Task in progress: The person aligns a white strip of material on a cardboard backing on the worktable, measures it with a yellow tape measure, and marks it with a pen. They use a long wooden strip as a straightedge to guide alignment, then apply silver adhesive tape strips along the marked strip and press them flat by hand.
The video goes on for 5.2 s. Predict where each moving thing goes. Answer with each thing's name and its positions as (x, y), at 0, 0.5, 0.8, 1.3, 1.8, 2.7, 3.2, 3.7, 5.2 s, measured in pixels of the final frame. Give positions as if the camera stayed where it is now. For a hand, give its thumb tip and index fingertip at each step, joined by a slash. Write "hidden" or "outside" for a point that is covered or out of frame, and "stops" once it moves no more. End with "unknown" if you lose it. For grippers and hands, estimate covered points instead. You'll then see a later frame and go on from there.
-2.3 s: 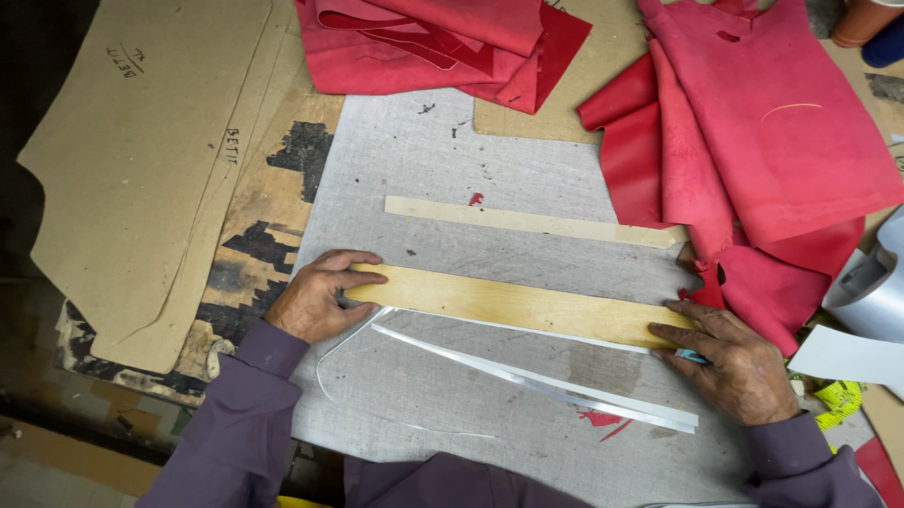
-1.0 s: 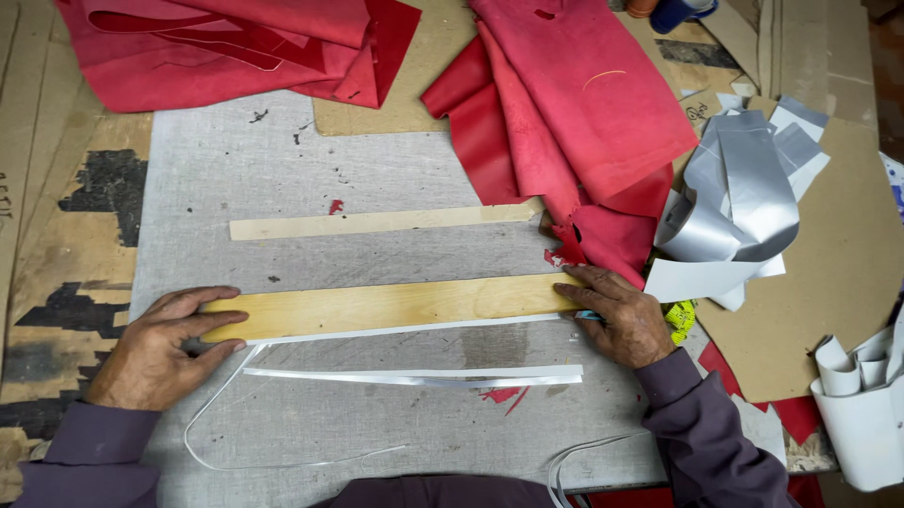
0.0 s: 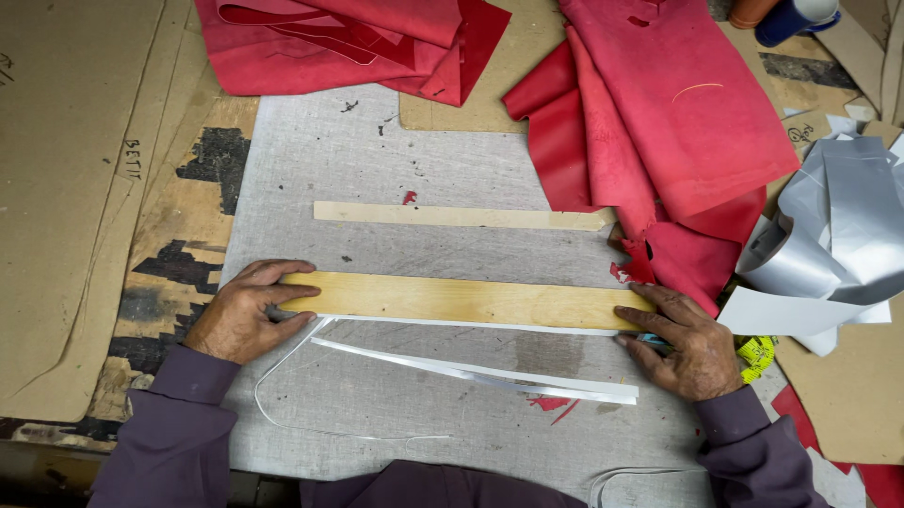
long wooden straightedge: (466, 301) (461, 303) (462, 303) (468, 303) (458, 295) (444, 310) (356, 294) (254, 270) (164, 228)
blue utility knife: (651, 340) (648, 340) (647, 341) (646, 339) (631, 334) (612, 349) hidden hidden hidden
left hand: (309, 320)/(317, 295) (308, 325)/(316, 300) (308, 325)/(316, 300) (306, 322)/(315, 297) (288, 312)/(303, 292) (261, 325)/(311, 302) (168, 281)/(240, 283) (89, 262)/(157, 262) (136, 215)/(184, 225)
right hand: (627, 342)/(620, 309) (622, 347)/(627, 308) (624, 341)/(627, 306) (618, 340)/(624, 305) (601, 333)/(606, 300) (585, 349)/(589, 313) (257, 338)/(218, 317) (98, 296)/(63, 272) (281, 262)/(263, 239)

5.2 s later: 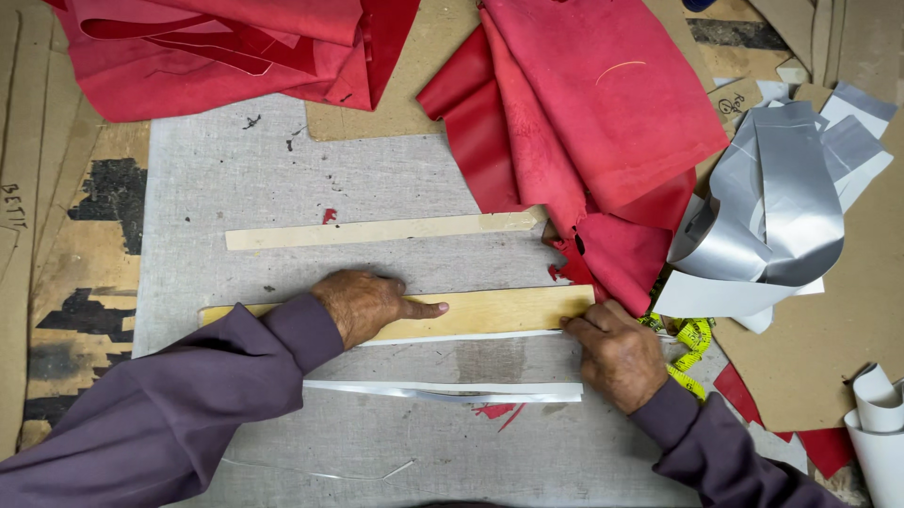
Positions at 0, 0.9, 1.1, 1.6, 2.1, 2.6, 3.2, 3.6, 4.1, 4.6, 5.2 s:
long wooden straightedge: (407, 315) (390, 297) (377, 306) (251, 220) (174, 218) stops
narrow cardboard template strip: (386, 230) (386, 230) (386, 230) (386, 230) (386, 230) (370, 215) (377, 217) (384, 214) (390, 213) (374, 259) (391, 311)
blue utility knife: hidden (483, 382) (453, 383) (433, 367) (424, 423) (321, 400) (331, 392) (361, 389) (414, 415) (470, 443) (518, 363)
thin silver-white offcut strips: (431, 391) (431, 391) (431, 391) (431, 391) (339, 387) (317, 430) (301, 423) (320, 393) (453, 440) hidden hidden
left hand: (392, 309)/(443, 311) (337, 318)/(358, 271) (330, 312)/(340, 296) (160, 256)/(172, 235) (125, 239)/(122, 214) (247, 254)/(251, 217) (260, 253)/(266, 226) (270, 249)/(270, 231) (275, 246)/(274, 228) (257, 300)/(273, 284) (253, 328)/(261, 313)
right hand: (592, 348)/(565, 323) (497, 347)/(492, 320) (483, 345)/(483, 331) (482, 344)/(477, 329) (480, 402)/(464, 383) (394, 378)/(391, 366) (402, 360)/(388, 345) (425, 357)/(417, 318) (529, 462)/(515, 443) (472, 425)/(480, 362) (524, 308)/(522, 298)

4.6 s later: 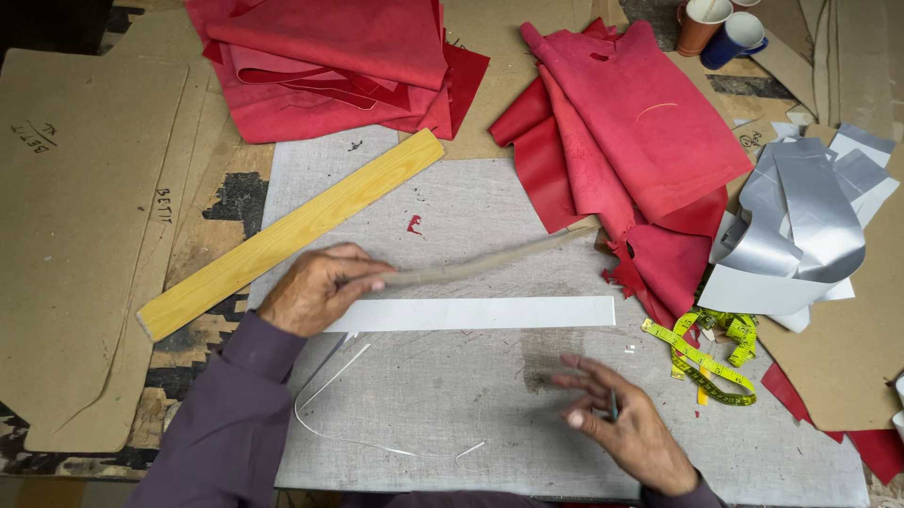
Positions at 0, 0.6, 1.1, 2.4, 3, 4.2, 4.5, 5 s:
narrow cardboard template strip: (469, 267) (472, 323) (474, 312) (463, 315) (454, 320) (463, 318) stops
blue utility knife: (613, 406) (640, 351) (644, 304) (609, 333) (619, 382) stops
yellow tape measure: (709, 350) (709, 350) (709, 350) (709, 350) (705, 350) (671, 339) stops
left hand: (378, 291)/(391, 278) (359, 324)/(365, 312) (354, 317)/(354, 302) (348, 318)/(345, 304) (330, 327)/(327, 318) (510, 337)/(510, 317) (507, 335)/(518, 306) (501, 342)/(521, 307)
right hand: (573, 423)/(570, 367) (609, 317)/(605, 309) (607, 304)/(607, 295) (586, 329)/(602, 324) (649, 353)/(659, 332) (553, 340)/(550, 331) (538, 323)/(542, 321) (533, 324)/(538, 325)

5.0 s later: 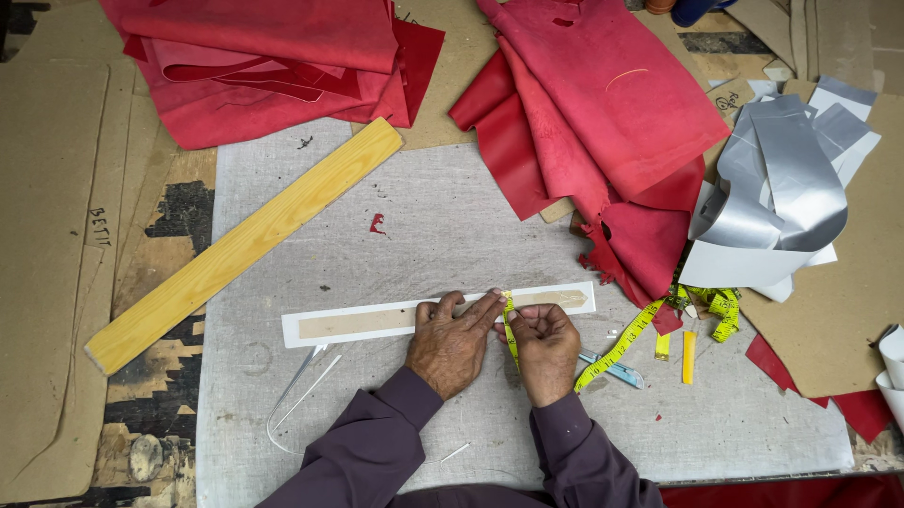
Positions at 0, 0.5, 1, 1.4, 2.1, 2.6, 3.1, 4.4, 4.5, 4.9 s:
wider silver strip with white back: (814, 217) (814, 217) (814, 217) (814, 217) (814, 217) (865, 239) outside (506, 428) stops
blue utility knife: (605, 365) (605, 365) (605, 365) (605, 365) (605, 365) (605, 365) (605, 365) (605, 365) (626, 364) (641, 335)
yellow tape measure: (647, 319) (645, 319) (645, 317) (645, 317) (676, 346) (740, 329) stops
left hand: (482, 337)/(499, 300) (481, 340)/(498, 302) (481, 341)/(497, 300) (483, 340)/(498, 301) (468, 327)/(468, 298) (508, 320)/(504, 294) (589, 391)/(540, 291) (344, 435)/(375, 422) (326, 431)/(362, 413) (352, 351)/(354, 323)
right hand: (513, 316)/(518, 316) (508, 339)/(511, 342) (509, 340)/(510, 342) (510, 339)/(511, 342) (707, 355)/(717, 331) (785, 305)/(781, 290) outside (652, 382)/(642, 375) (653, 378)/(651, 364) (656, 333)/(649, 312)

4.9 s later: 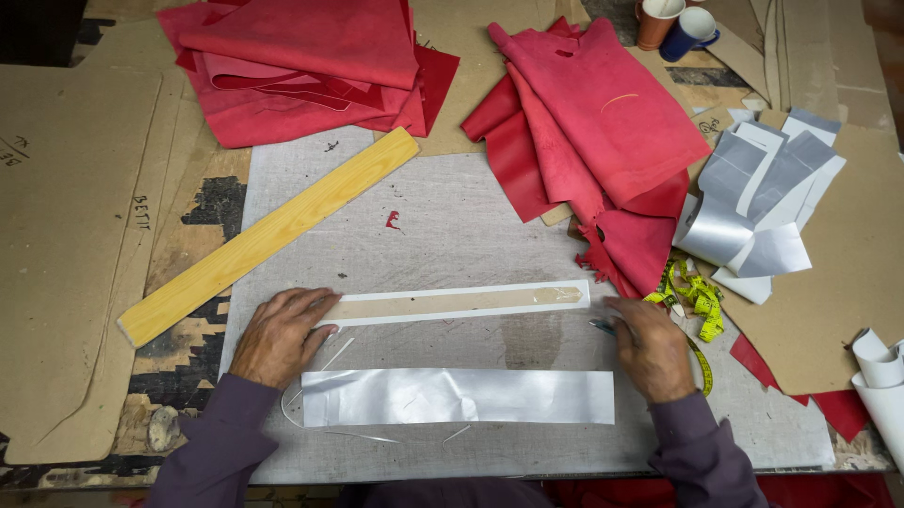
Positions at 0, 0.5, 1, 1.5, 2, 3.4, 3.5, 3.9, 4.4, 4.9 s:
narrow cardboard template strip: (449, 302) (440, 274) (406, 237) (387, 258) stops
narrower silver strip with white back: (446, 312) (446, 312) (469, 290) (467, 297) (459, 300) (465, 308) stops
wider silver strip with white back: (458, 397) (458, 397) (458, 397) (458, 397) (458, 397) (460, 403) (458, 402) (488, 387) (494, 380) (495, 375)
blue utility knife: (605, 326) hidden hidden hidden hidden (646, 341) stops
left hand: (330, 331)/(334, 304) (312, 303)/(314, 294) (351, 303)/(351, 271) (350, 319)/(347, 295) (340, 326)/(346, 319) (338, 414)/(317, 385) (338, 415)/(318, 389) (358, 395)/(334, 357) (464, 408)/(467, 380) (464, 403)/(468, 383)
right hand: (619, 324)/(612, 303) (583, 307)/(581, 274) (586, 292)/(580, 263) (583, 300)/(572, 282) (584, 303)/(568, 271) (611, 403)/(617, 386) (621, 404)/(622, 393) (638, 382)/(635, 348) (547, 401)/(543, 385) (553, 401)/(545, 388)

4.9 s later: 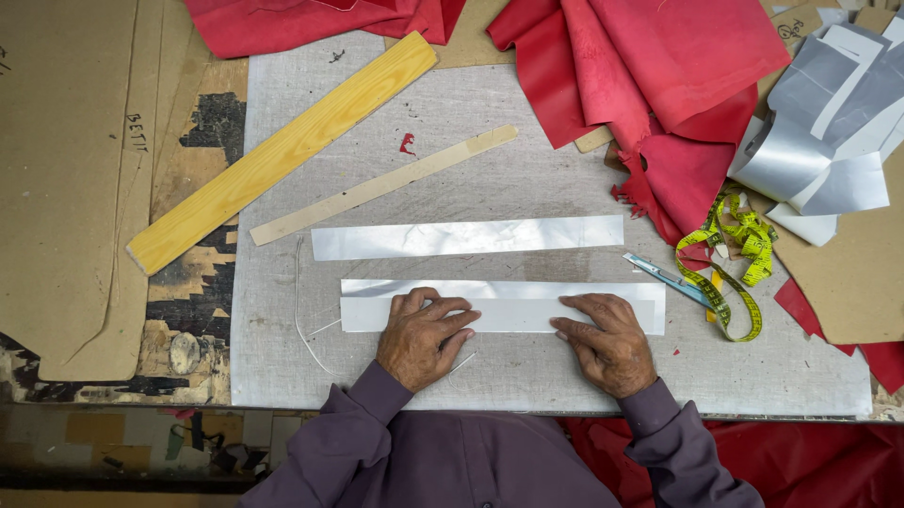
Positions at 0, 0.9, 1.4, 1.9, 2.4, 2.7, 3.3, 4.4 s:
wider silver strip with white back: (503, 306) (523, 294) (508, 307) (510, 307) (505, 307) (500, 309) (532, 293) (512, 279)
blue utility knife: (668, 279) (668, 279) (668, 279) (668, 279) (668, 279) (668, 279) (663, 257) (374, 266)
left hand: (471, 335)/(476, 315) (494, 319)/(498, 296) (481, 339)/(503, 319) (495, 337)/(511, 325) (504, 335)/(538, 324) (494, 343)/(538, 327) (541, 353)/(544, 318) (436, 349)/(412, 320)
right hand: (563, 335)/(555, 322) (574, 320)/(567, 308) (583, 335)/(580, 321) (585, 334)/(583, 322) (586, 335)/(584, 324) (606, 342)/(617, 323) (670, 260)/(674, 248) (383, 273)/(374, 264)

